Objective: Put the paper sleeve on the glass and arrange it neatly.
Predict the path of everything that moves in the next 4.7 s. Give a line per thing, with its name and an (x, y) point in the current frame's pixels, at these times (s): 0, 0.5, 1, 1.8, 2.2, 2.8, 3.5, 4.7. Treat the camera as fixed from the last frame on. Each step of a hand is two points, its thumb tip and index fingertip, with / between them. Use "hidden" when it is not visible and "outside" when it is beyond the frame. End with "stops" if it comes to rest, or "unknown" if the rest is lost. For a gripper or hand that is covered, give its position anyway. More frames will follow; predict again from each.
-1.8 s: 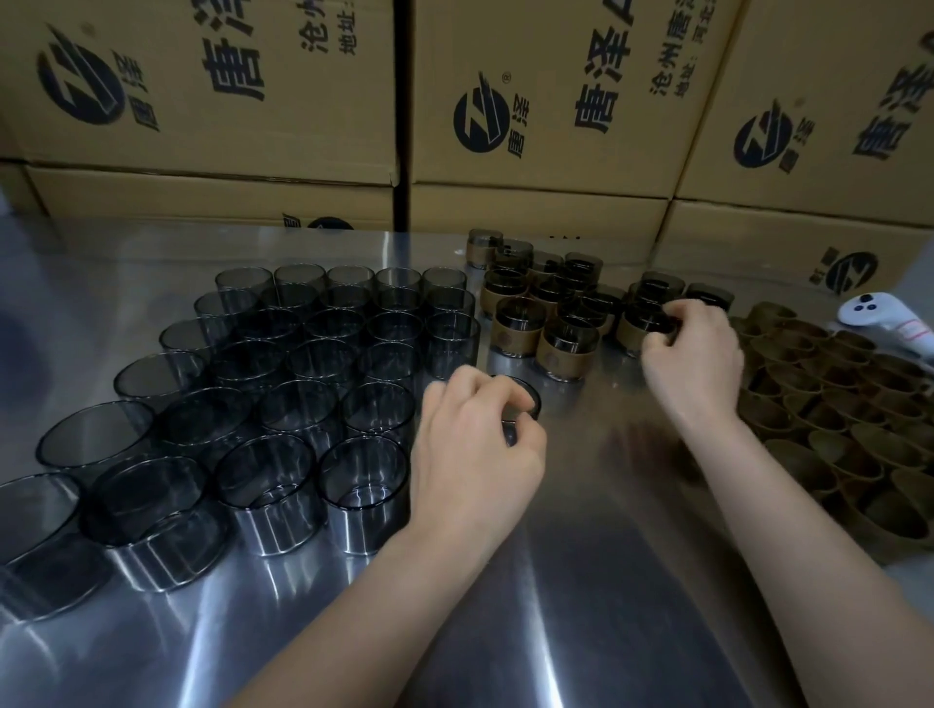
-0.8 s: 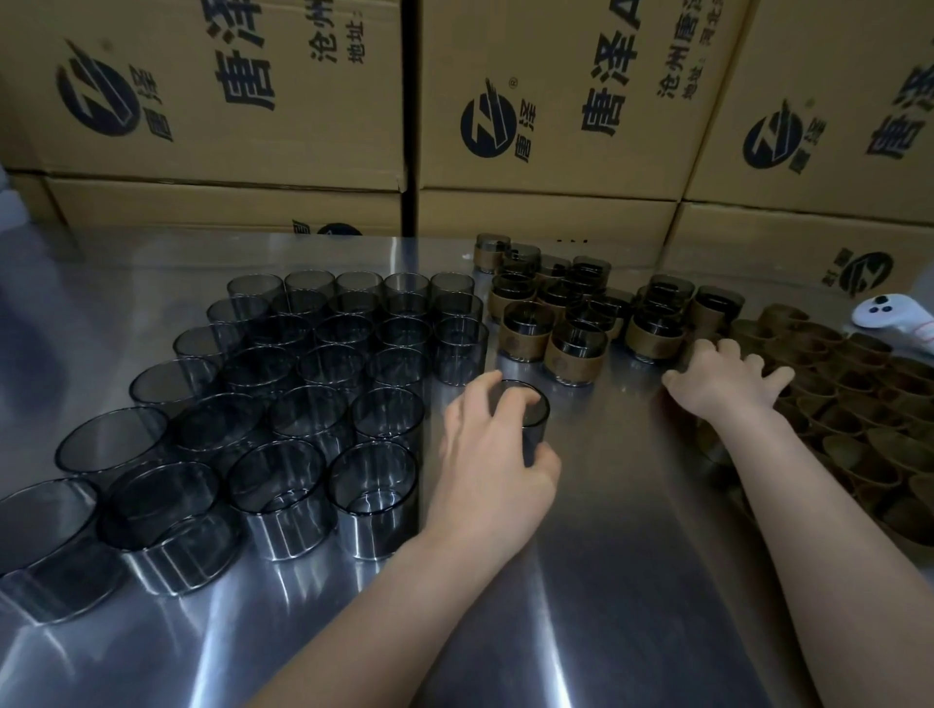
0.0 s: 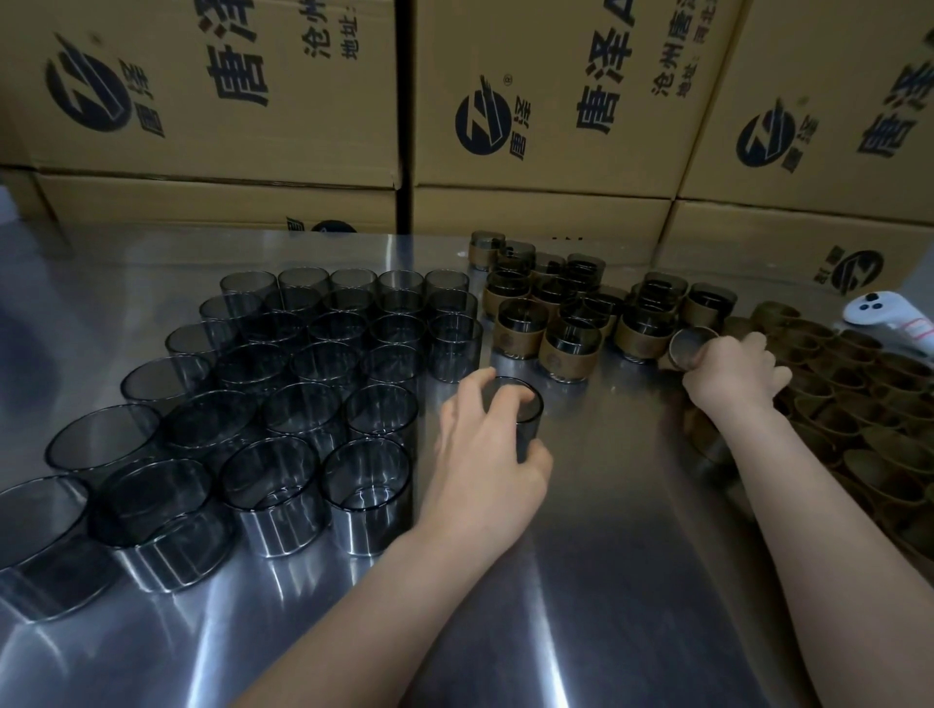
smoky glass cup: (514, 415) (514, 414) (515, 412) hidden hidden (511, 402) (517, 396) (522, 395)
brown paper sleeve: hidden hidden hidden hidden hidden (701, 314) (592, 339) (564, 370)
brown paper sleeve: (692, 350) (678, 373) (644, 378) (686, 378) stops
right hand: (697, 377)/(708, 364) (695, 371)/(699, 368) (665, 366)/(650, 382) unknown

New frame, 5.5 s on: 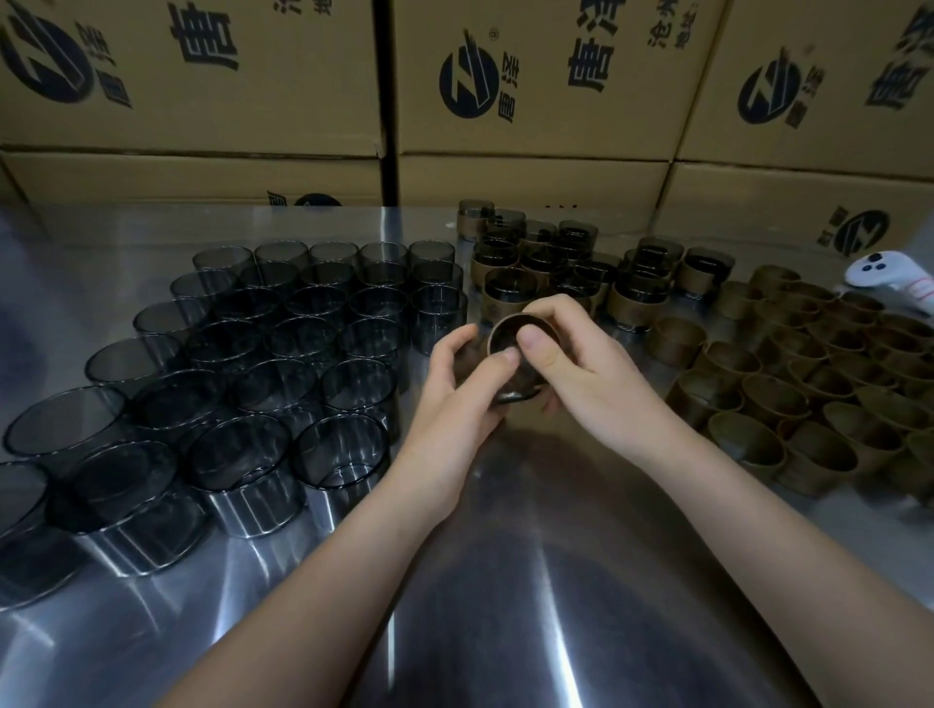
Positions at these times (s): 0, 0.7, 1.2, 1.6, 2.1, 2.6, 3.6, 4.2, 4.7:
smoky glass cup: (508, 362) (501, 354) (502, 355) (503, 351) (509, 351) (515, 355) (547, 381) (532, 416) (527, 422)
brown paper sleeve: (525, 355) (521, 344) (524, 344) (518, 344) (517, 345) (515, 351) (536, 377) (529, 396) (524, 400)
left hand: (515, 360)/(492, 327) (520, 368)/(484, 328) (533, 377)/(488, 330) (529, 378)/(502, 336) (527, 370)/(498, 340) (522, 367)/(511, 337) (543, 372)/(517, 345) (469, 322)/(526, 377) (460, 327)/(512, 386)
right hand: (521, 328)/(509, 326) (526, 359)/(507, 310) (541, 354)/(512, 308) (544, 340)/(515, 305) (550, 299)/(494, 327) (547, 309)/(510, 329) (572, 317)/(526, 344) (537, 320)/(517, 367) (536, 314)/(516, 368)

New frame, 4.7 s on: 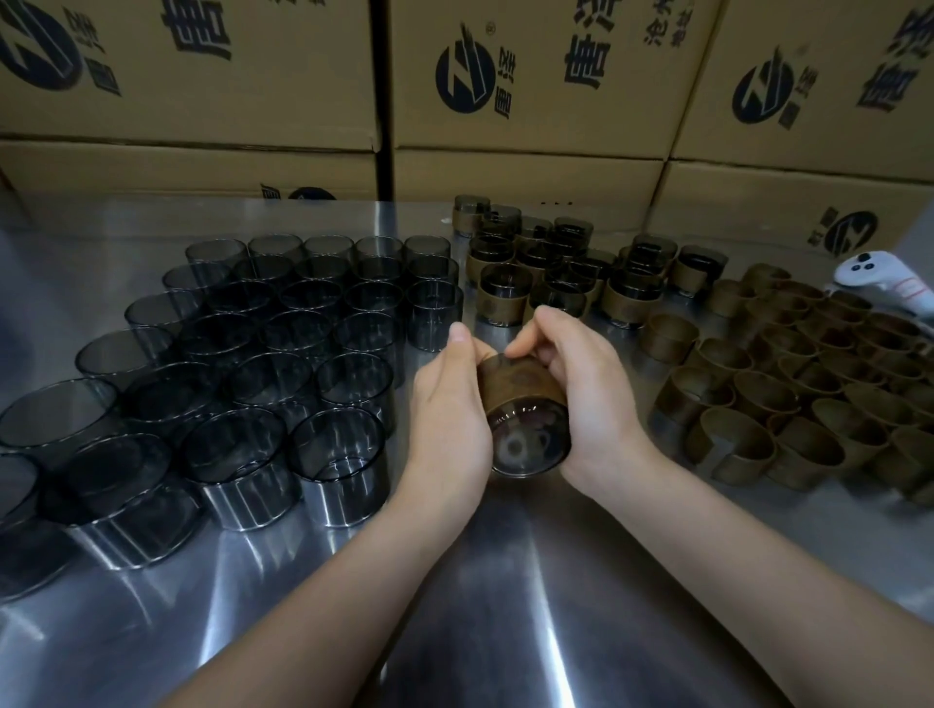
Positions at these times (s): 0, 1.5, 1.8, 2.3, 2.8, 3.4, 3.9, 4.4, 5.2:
smoky glass cup: (522, 416) (542, 385) (538, 388) (540, 388) (533, 371) (515, 366) (554, 349) (558, 340) (557, 333)
brown paper sleeve: (520, 394) (542, 391) (538, 394) (540, 392) (533, 377) (514, 375) (551, 360) (555, 349) (554, 344)
left hand: (457, 321)/(508, 380) (579, 376)/(548, 328) (569, 374)/(557, 349) (571, 371)/(552, 350) (588, 414)/(516, 317) (561, 405)/(488, 314) (529, 396)/(503, 339) (520, 396)/(537, 394) (515, 389)/(490, 360)
right hand: (532, 309)/(513, 362) (581, 314)/(536, 331) (580, 303)/(536, 348) (585, 295)/(536, 343) (583, 286)/(538, 303) (498, 346)/(492, 331) (529, 338)/(556, 305) (540, 333)/(570, 298) (546, 326)/(572, 293)

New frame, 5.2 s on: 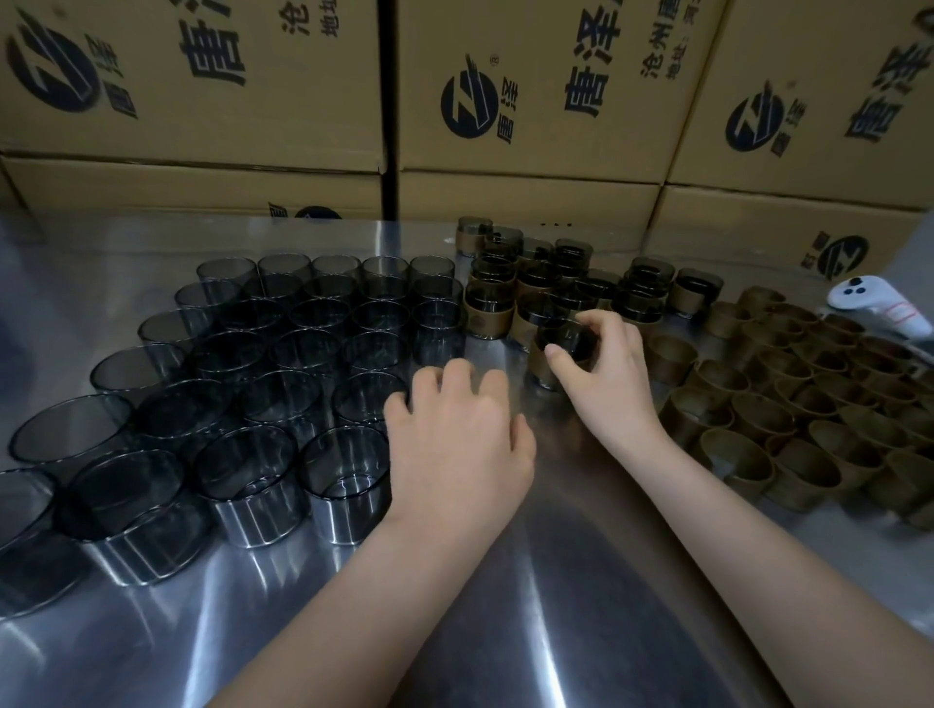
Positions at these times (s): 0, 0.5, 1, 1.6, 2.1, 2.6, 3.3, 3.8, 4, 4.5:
brown paper sleeve: (671, 359) hidden hidden (633, 347) (624, 309) (564, 343) (537, 354) (521, 363) stops
smoky glass cup: (371, 407) (458, 407) (488, 411) (500, 405) (501, 390) (494, 379) (501, 383) (497, 378) stops
left hand: (520, 409)/(495, 380) (560, 424)/(565, 413) (545, 435)/(547, 383) (527, 440)/(531, 366) (546, 402)/(505, 342) (486, 346)/(474, 348) (486, 335)/(509, 338) (542, 372)/(504, 336) (523, 372)/(500, 331) (523, 387)/(496, 333)
right hand: (549, 346)/(574, 314) (627, 336)/(632, 314) (620, 361)/(636, 334) (613, 358)/(625, 321) (622, 303)/(637, 280) (574, 320)/(559, 310) (553, 329)/(526, 322) (542, 337)/(517, 323) stops

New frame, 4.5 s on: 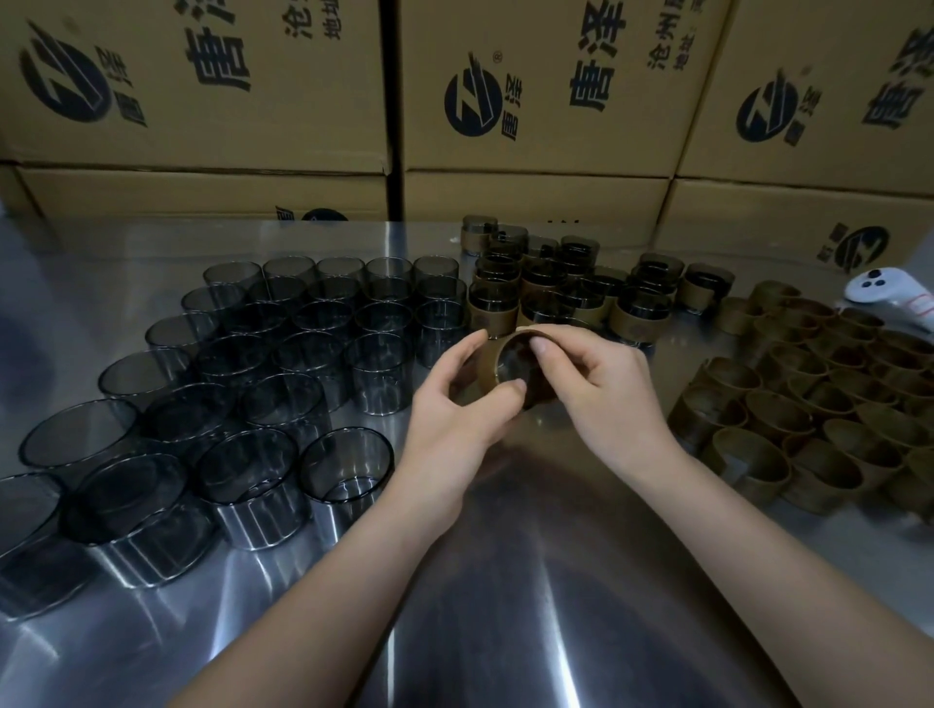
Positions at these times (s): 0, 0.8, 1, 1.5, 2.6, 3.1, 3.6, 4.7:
brown paper sleeve: (515, 369) (515, 375) (516, 375) (515, 379) (522, 371) (525, 370) (534, 368) (530, 426)
smoky glass cup: (493, 375) (498, 378) (498, 378) (499, 380) (516, 377) (522, 373) (533, 369) (532, 439)
left hand: (524, 387)/(497, 333) (530, 399)/(507, 335) (530, 402)/(510, 335) (532, 405)/(511, 335) (512, 368)/(506, 349) (511, 364)/(502, 344) (509, 363)/(506, 339) (497, 354)/(544, 397)
right hand: (540, 343)/(517, 324) (542, 348)/(530, 320) (543, 346)/(531, 317) (542, 349)/(529, 321) (547, 327)/(506, 341) (553, 332)/(516, 339) (557, 329)/(519, 331) (525, 334)/(516, 387)

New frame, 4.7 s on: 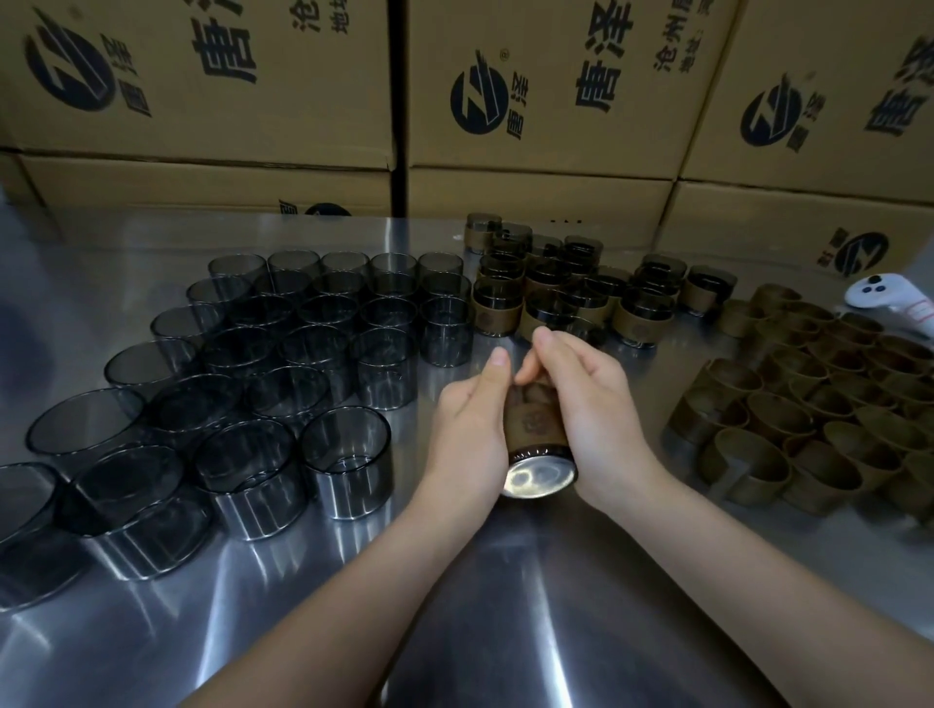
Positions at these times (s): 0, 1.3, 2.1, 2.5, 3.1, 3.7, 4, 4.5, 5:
brown paper sleeve: (536, 422) (558, 413) (539, 391) (507, 386) (524, 391) (538, 382) (548, 376) (558, 364) (555, 352)
smoky glass cup: (537, 435) (557, 410) (537, 389) (509, 377) (529, 378) (542, 372) (551, 366) (561, 354) (558, 342)
smoky glass cup: (347, 461) (347, 461) (347, 461) (347, 461) (347, 461) (347, 461) (353, 456) (447, 406) (494, 403)
left hand: (503, 350)/(549, 394) (472, 327)/(526, 350) (548, 400)/(531, 357) (535, 399)/(517, 343) (510, 402)/(503, 353) (516, 431)/(473, 376) (521, 430)/(478, 380) (551, 416)/(544, 396) (540, 417)/(552, 394)
right hand: (533, 331)/(523, 383) (607, 320)/(556, 334) (608, 314)/(571, 322) (507, 370)/(514, 332) (514, 372)/(544, 333) (529, 366)/(564, 325) (537, 361)/(573, 318) (555, 350)/(595, 308) (568, 343)/(597, 316)

